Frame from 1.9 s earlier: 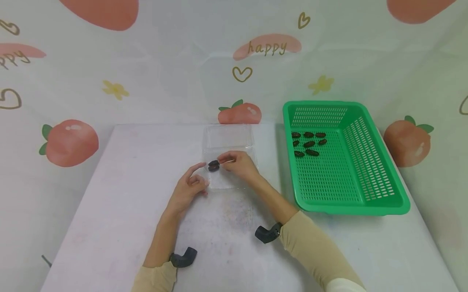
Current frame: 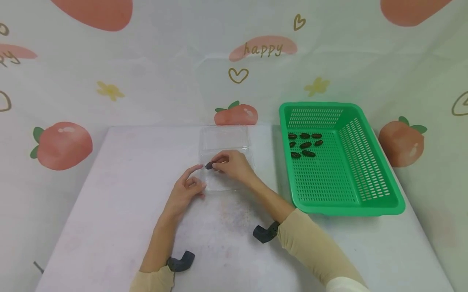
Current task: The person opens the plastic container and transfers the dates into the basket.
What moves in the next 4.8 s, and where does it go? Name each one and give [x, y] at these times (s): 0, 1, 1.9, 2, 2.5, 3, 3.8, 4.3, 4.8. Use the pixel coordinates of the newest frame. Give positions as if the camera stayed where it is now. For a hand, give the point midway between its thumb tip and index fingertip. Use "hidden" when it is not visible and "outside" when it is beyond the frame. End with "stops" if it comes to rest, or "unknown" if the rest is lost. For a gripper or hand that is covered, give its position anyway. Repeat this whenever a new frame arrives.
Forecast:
dark brown date: [210, 166] [239, 149] [288, 148] [294, 147] [309, 148] [320, 149] [324, 151] stops
right hand: [210, 164] [239, 147] [291, 146] [295, 146] [311, 148] [324, 148] [328, 150] [326, 152] [330, 144]

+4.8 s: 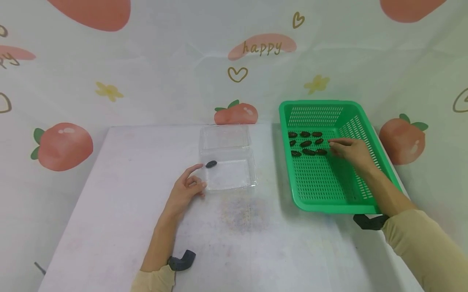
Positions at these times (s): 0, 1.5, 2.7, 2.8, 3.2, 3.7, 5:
right hand: [331, 142] [279, 142] [217, 157] [216, 158] [211, 162] [213, 165] [211, 168]

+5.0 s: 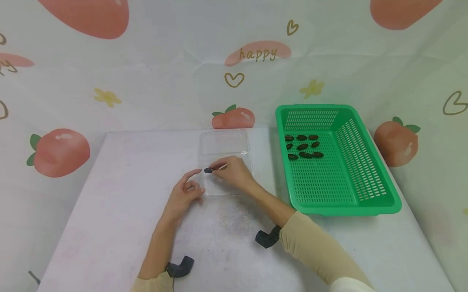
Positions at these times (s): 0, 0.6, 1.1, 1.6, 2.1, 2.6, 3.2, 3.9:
dark brown date: [209, 170] [224, 159] [257, 150] [278, 150] [298, 149] [303, 155] [300, 160] [302, 162]
right hand: [209, 172] [224, 160] [258, 150] [280, 151] [301, 149] [307, 154] [305, 159] [308, 161]

